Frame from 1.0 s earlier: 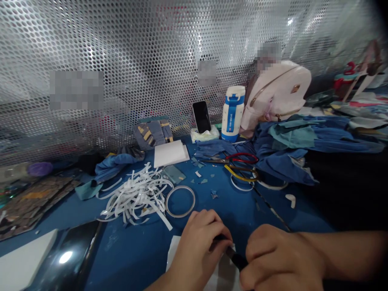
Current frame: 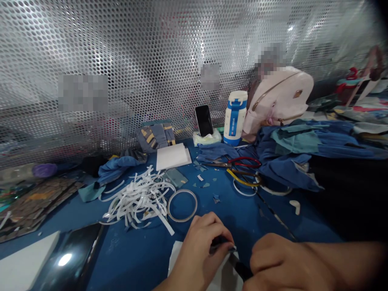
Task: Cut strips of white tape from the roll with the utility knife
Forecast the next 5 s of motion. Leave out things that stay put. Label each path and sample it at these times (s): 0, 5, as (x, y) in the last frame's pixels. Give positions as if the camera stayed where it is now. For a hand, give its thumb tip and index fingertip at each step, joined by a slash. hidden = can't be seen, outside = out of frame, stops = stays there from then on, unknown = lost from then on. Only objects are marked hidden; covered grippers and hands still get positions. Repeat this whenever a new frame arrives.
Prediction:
left hand: (227, 244)/(233, 248) (213, 254)/(234, 234)

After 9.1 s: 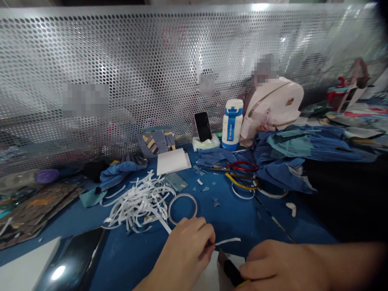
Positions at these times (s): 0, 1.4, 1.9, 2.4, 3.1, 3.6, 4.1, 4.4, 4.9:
yellow and black utility knife: hidden hidden hidden (242, 279) (270, 280) (267, 279) (271, 290) (268, 289) outside
white sheet with taped edges: (209, 277) (213, 275) (213, 274) (213, 274) (213, 270) (219, 281) outside outside (221, 286)
left hand: (203, 245)/(211, 248) (211, 241)/(225, 246) (210, 234)/(227, 227) (205, 269)/(215, 254) (202, 268)/(210, 240) (205, 278)/(216, 259) (206, 287)/(217, 264) (208, 287)/(217, 261) (207, 282)/(217, 256)

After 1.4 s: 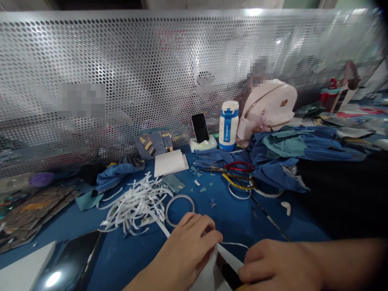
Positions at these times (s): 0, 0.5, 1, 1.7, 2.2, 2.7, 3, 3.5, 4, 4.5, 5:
yellow and black utility knife: hidden hidden (238, 278) (264, 278) (261, 277) (265, 287) (261, 287) outside (224, 259) (227, 262) (232, 266)
white sheet with taped edges: (209, 275) (209, 274) (209, 274) (209, 270) (215, 280) outside outside (217, 286) stops
left hand: (207, 241)/(221, 246) (206, 234)/(223, 227) (201, 270)/(211, 254) (199, 269)/(207, 241) (201, 278)/(212, 259) (202, 288)/(213, 264) (204, 287)/(214, 261) (203, 283)/(214, 256) (204, 281)/(213, 257) (204, 282)/(213, 255) (209, 284)/(214, 254)

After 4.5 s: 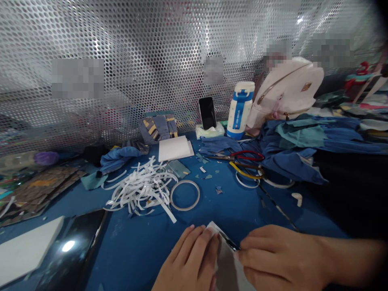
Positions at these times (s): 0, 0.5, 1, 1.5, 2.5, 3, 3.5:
yellow and black utility knife: (234, 247) (238, 250) (239, 250) (241, 251) (248, 259) (252, 264) (248, 259)
left hand: (210, 263)/(219, 239) (214, 265)/(220, 238) (215, 266)/(221, 237) (220, 264)/(221, 237) (216, 261)/(221, 237) (212, 259)/(225, 242) (217, 263)/(224, 242)
right hand: (251, 284)/(252, 280) (253, 290)/(259, 285) (254, 286)/(255, 281) (254, 283)/(263, 283) unknown

